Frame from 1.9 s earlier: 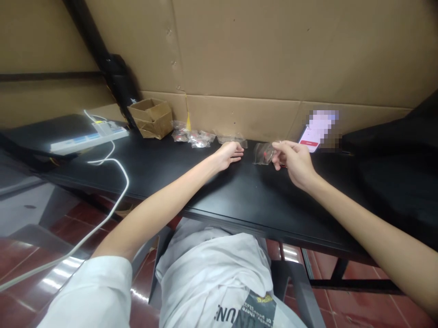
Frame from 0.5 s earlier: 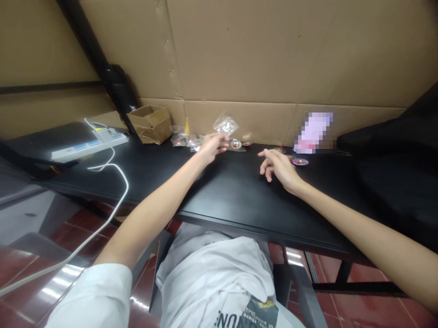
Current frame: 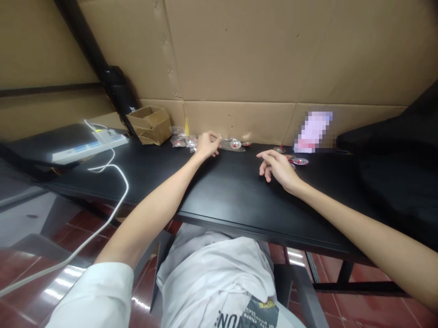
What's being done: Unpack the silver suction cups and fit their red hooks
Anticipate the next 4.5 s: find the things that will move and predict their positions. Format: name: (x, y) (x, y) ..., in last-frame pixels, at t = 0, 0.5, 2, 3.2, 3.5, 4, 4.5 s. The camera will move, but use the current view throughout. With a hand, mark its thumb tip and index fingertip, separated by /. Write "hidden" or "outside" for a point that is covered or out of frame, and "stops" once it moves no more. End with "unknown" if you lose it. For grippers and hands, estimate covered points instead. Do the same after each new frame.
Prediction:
clear plastic suction cup bag: (214, 140) (226, 142) stops
silver suction cup with red hook: (235, 144) (244, 143) (255, 162) (262, 164) (264, 164) (255, 161) (252, 167)
silver suction cup with red hook: hidden hidden (276, 162) (284, 166) (269, 167) (265, 169) (265, 169)
left hand: (222, 138)/(220, 139) (242, 144)/(241, 141) (262, 166)/(261, 161) (275, 164)/(273, 164) (259, 155)/(264, 149) (256, 159)/(254, 159) (250, 164)/(250, 164)
right hand: (260, 153)/(258, 157) (260, 154)/(257, 158) (289, 158)/(284, 155) (293, 158)/(291, 158) (296, 160)/(293, 158) (283, 161)/(283, 163) (281, 160)/(282, 162)

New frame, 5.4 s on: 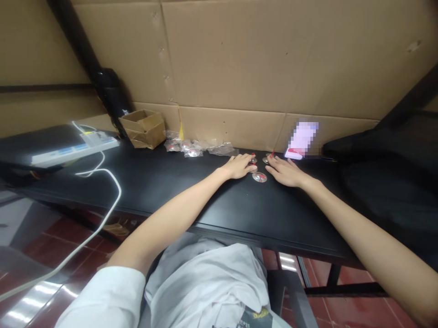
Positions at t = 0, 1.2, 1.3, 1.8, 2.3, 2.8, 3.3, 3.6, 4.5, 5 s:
clear plastic suction cup bag: (193, 150) (197, 157) (203, 161) (244, 177) (242, 177) (243, 178) (249, 173) (250, 166) (255, 162) (275, 159)
left hand: (256, 167)/(257, 158) (200, 161)/(195, 156) (208, 163)/(203, 159) (250, 170)/(244, 166) (240, 171)/(240, 168) (249, 164)/(250, 165) (250, 159)/(246, 166) (246, 168)/(238, 163) (240, 167)/(236, 160) (243, 174)/(242, 171)
right hand: (266, 167)/(264, 157) (257, 171)/(249, 168) (253, 172)/(245, 169) (248, 170)/(248, 174) (248, 172)/(246, 171) (250, 167)/(252, 175) (256, 163)/(257, 168) (258, 159)/(259, 167) (265, 154)/(271, 144) (286, 152)/(284, 141)

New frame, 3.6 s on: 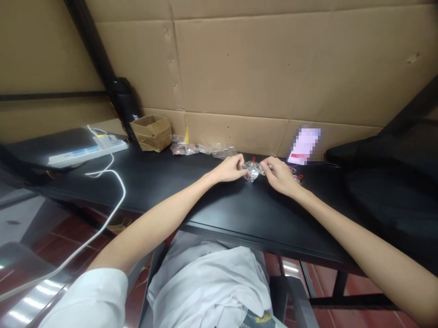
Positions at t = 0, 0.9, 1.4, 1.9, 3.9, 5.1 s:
clear plastic suction cup bag: (253, 170) (258, 167) (277, 164) (278, 167) (233, 155) (233, 155)
clear plastic suction cup bag: hidden hidden hidden hidden (197, 149) (192, 133)
left hand: (249, 172)/(241, 167) (243, 171)/(239, 165) (246, 178)/(245, 175) (246, 177)/(246, 177) (201, 150)/(201, 147) (187, 128)/(188, 131)
right hand: (260, 163)/(261, 171) (267, 159)/(274, 149) (288, 157)/(286, 147) (287, 153)/(282, 151) unknown

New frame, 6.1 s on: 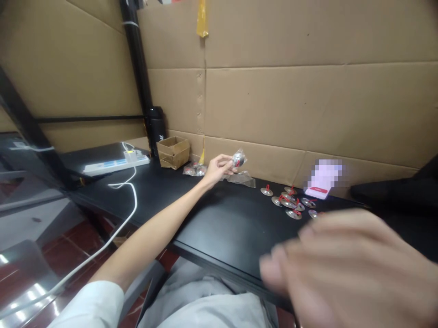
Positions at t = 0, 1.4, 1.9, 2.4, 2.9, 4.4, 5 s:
clear plastic suction cup bag: (238, 160) (267, 194) (269, 194) (259, 190) (309, 161) (234, 183) (221, 182)
left hand: (236, 162)/(232, 160) (259, 185)/(259, 188) (248, 174)/(249, 176) (243, 186)/(243, 184) (252, 181)/(253, 188) (248, 187)/(242, 179) (219, 161)/(217, 148)
right hand: (266, 245)/(256, 236) (258, 196)/(255, 192) (258, 201)/(257, 189) (263, 188)/(263, 183) (312, 175)/(329, 155) (254, 204)/(249, 191) (261, 201)/(256, 191)

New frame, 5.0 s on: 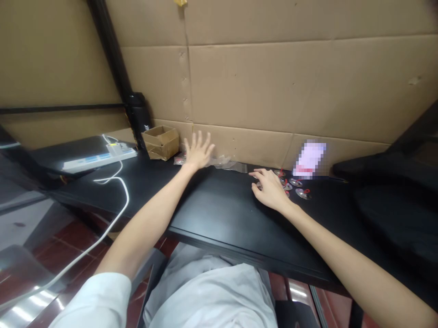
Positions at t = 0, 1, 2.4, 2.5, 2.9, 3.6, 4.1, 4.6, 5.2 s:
clear plastic suction cup bag: (218, 162) (218, 162) (218, 162) (218, 162) (212, 164) (194, 160) (224, 160) (228, 165) (228, 165)
left hand: (211, 149)/(208, 136) (188, 153)/(188, 146) (249, 171)/(252, 161) (247, 172)/(252, 164) (214, 173)/(209, 164) (200, 156)/(197, 155) (219, 157)/(218, 156) (237, 172)/(239, 168) (235, 170)/(233, 173)
right hand: (254, 184)/(249, 175) (257, 184)/(256, 176) (257, 184)/(256, 176) (257, 184)/(255, 176) (261, 173)/(258, 162) (255, 184)/(252, 178) (250, 184)/(247, 178) stops

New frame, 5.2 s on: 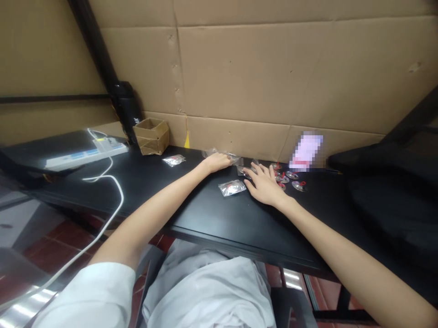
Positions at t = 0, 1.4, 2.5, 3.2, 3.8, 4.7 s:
clear plastic suction cup bag: (223, 159) (186, 144) (183, 148) stops
clear plastic suction cup bag: (242, 171) (242, 171) (242, 170) (247, 160) (263, 162) (260, 156)
clear plastic suction cup bag: (174, 160) (171, 162) hidden (205, 161) stops
left hand: (231, 164)/(229, 167) (186, 146)/(192, 146) (232, 167)/(231, 166) (241, 161)/(234, 160) (259, 161)/(258, 159) (258, 158)/(254, 156)
right hand: (246, 180)/(244, 170) (168, 170)/(171, 160) (247, 178)/(242, 166) (246, 171)/(245, 161) (253, 169)/(260, 156) (255, 158)/(266, 149)

